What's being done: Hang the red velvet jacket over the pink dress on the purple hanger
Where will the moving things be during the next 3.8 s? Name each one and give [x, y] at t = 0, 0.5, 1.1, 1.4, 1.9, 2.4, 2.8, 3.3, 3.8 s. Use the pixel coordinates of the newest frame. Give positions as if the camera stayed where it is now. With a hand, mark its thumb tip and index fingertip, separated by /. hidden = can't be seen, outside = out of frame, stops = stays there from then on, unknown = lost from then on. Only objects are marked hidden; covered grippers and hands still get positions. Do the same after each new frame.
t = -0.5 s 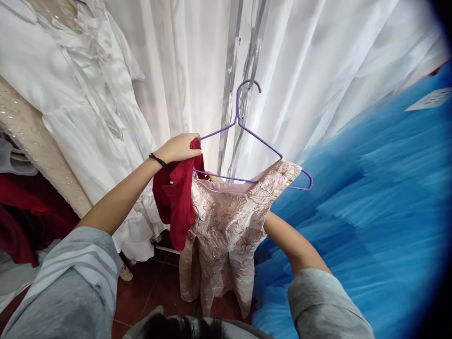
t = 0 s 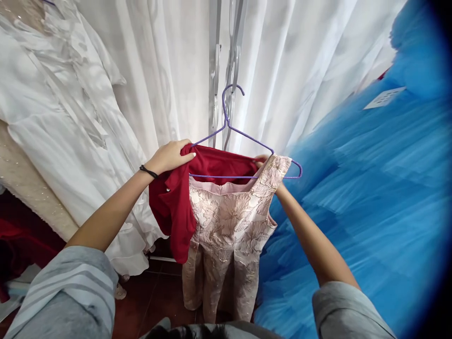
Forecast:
red velvet jacket: [180, 193] [202, 185] [216, 179] [214, 183] [211, 182] [215, 176] [215, 194] [216, 204] [230, 211]
left hand: [194, 154]/[192, 151] [194, 155]/[193, 157] [189, 165]/[190, 153] [186, 162]/[185, 151] [185, 148]/[183, 156] unknown

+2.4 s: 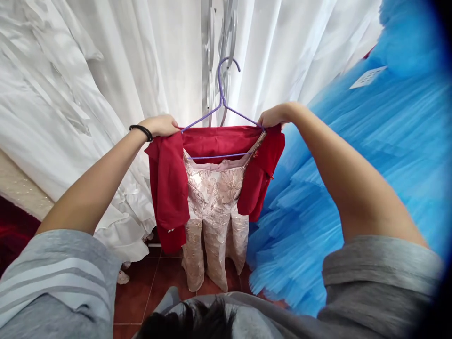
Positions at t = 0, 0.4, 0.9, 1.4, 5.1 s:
red velvet jacket: [212, 160] [221, 174] [223, 186] [236, 184] [266, 327]
right hand: [265, 129]/[259, 132] [235, 149]/[238, 130] [237, 169]/[231, 153] [197, 218]/[193, 192] unknown

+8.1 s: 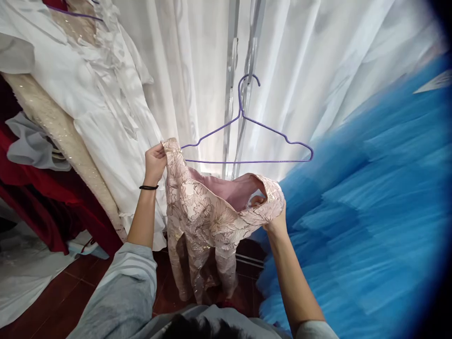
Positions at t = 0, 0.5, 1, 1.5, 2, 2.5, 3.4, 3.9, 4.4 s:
pink brocade dress: [208, 224] [213, 223] [230, 221] [249, 202] [242, 204] [235, 210] stops
red velvet jacket: [237, 304] [237, 304] [237, 304] [237, 304] [237, 304] [237, 304] [237, 292] [238, 285] [217, 272]
left hand: [176, 151]/[173, 147] [185, 154]/[184, 152] unknown
right hand: [251, 196]/[255, 183] [255, 195]/[256, 187] [302, 188]/[304, 184] [290, 149]/[296, 149] [298, 160]/[289, 146] [259, 243]/[259, 225] unknown

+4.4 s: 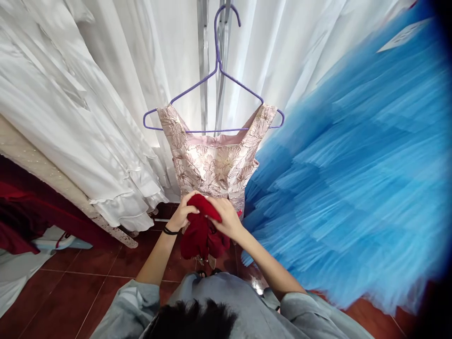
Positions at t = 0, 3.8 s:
red velvet jacket: [203, 231] [180, 157]
left hand: [198, 207]/[202, 196] [150, 113]/[154, 130]
right hand: [205, 216]/[202, 197] [171, 101]/[177, 103]

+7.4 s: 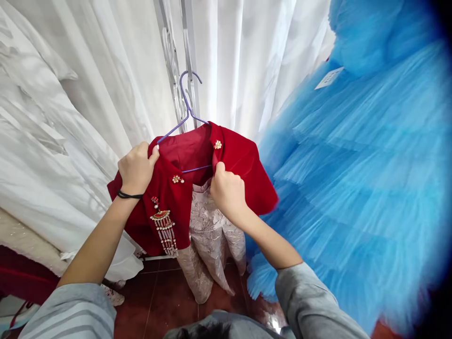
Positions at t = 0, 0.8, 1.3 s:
left hand: [153, 148]/[150, 154] [157, 150]/[153, 154] [167, 157]/[157, 144]
right hand: [215, 180]/[210, 179] [254, 167]/[250, 176] [206, 175]/[216, 169]

